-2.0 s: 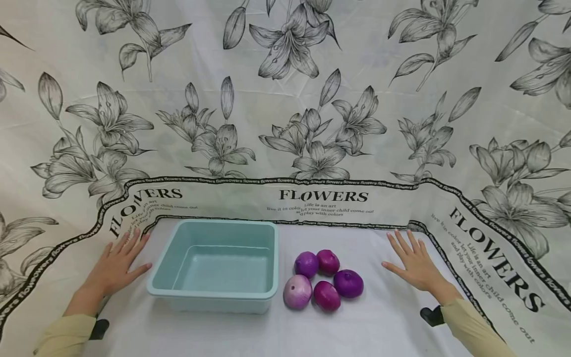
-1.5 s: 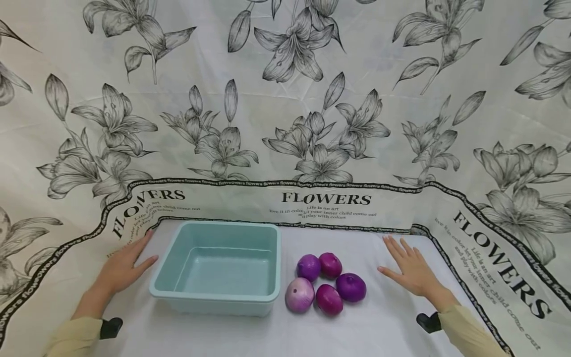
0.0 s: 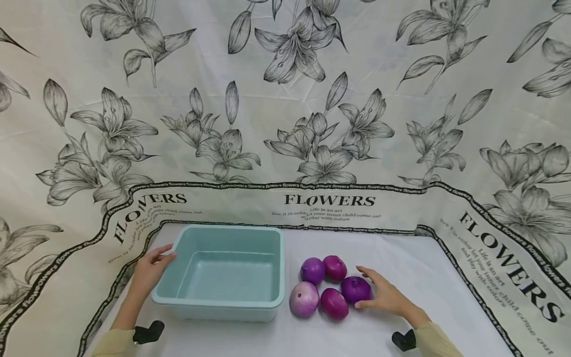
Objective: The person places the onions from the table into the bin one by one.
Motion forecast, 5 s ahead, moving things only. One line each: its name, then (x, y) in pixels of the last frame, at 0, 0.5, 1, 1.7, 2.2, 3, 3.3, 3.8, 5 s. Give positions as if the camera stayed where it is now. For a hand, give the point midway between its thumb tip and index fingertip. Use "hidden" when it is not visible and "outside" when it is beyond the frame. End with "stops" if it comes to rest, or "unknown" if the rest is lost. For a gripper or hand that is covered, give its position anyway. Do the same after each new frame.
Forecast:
dark purple onion: (356, 291) (356, 289) (356, 288) (359, 287) (357, 275) (325, 265) (315, 259) (294, 252) (248, 245)
right hand: (363, 283) (359, 287) (359, 288) (360, 283) (358, 272) (328, 264) (318, 258) (298, 253) (255, 247)

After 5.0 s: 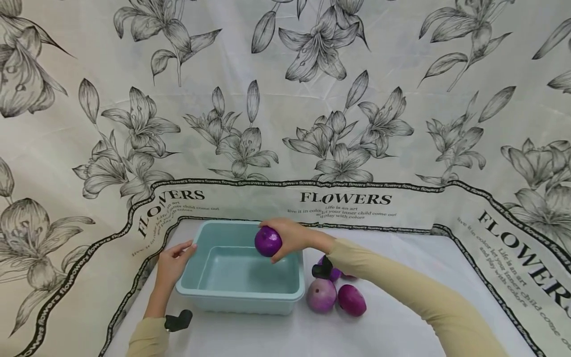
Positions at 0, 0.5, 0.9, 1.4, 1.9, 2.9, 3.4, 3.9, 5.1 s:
dark purple onion: (269, 241) (253, 245) (241, 249) (235, 254) (236, 264) stops
right hand: (274, 243) (259, 247) (248, 251) (241, 257) (243, 266) (242, 267) (243, 264) (247, 255) (276, 251)

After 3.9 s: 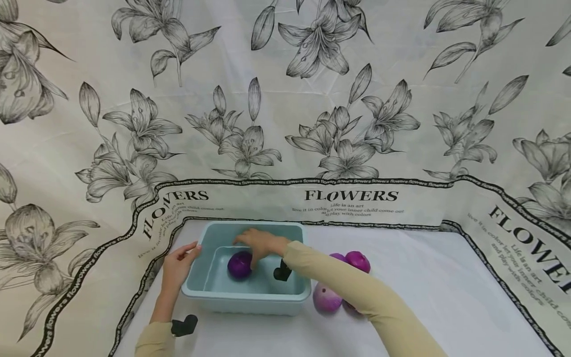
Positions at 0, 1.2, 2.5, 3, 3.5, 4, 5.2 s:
right hand: (252, 255) (280, 251) (338, 256) (360, 265) (368, 280) (368, 287) (357, 297)

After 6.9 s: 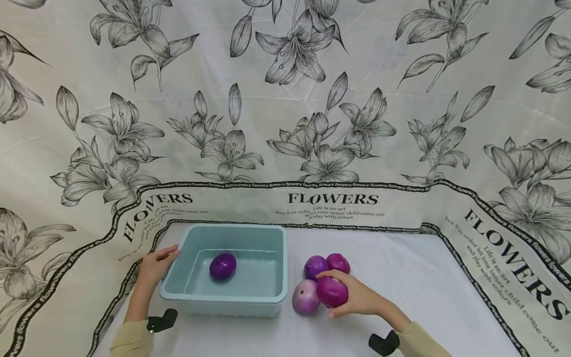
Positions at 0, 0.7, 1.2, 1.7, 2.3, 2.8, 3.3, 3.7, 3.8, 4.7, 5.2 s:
large magenta onion: (332, 292) (303, 262) (273, 252) (245, 256) (230, 255) (232, 263) (241, 266) (244, 269) (244, 269) (255, 274) (255, 274)
right hand: (331, 293) (302, 265) (272, 257) (247, 260) (233, 259) (238, 266) (247, 270) (252, 273) (252, 273) (255, 264) (262, 252)

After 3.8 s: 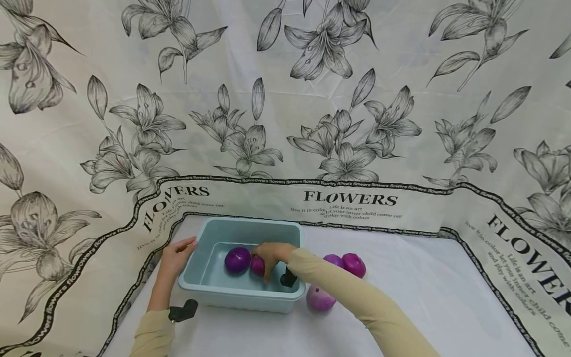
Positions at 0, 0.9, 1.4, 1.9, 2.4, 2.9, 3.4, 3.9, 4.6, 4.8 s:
large magenta onion: (259, 265) (270, 271) stops
right hand: (267, 269) (271, 261) (279, 249) (301, 239) (325, 241) (348, 246) (360, 255) (362, 258) (360, 260) (357, 261)

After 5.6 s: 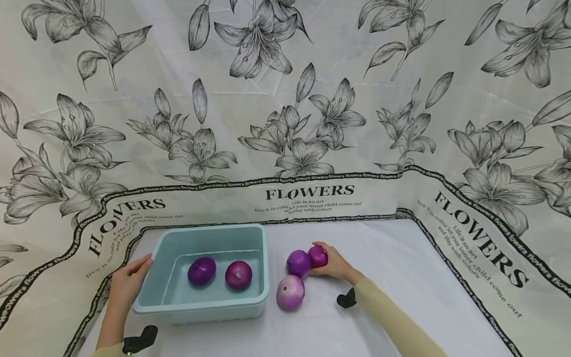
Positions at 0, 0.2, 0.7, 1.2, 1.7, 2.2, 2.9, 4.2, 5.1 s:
small magenta onion: (318, 257) (318, 257) (324, 254) (330, 253) (335, 247) (322, 240) (279, 231) (211, 241) (215, 256)
right hand: (320, 256) (320, 256) (326, 253) (333, 253) (338, 246) (323, 238) (280, 230) (218, 243) (225, 259)

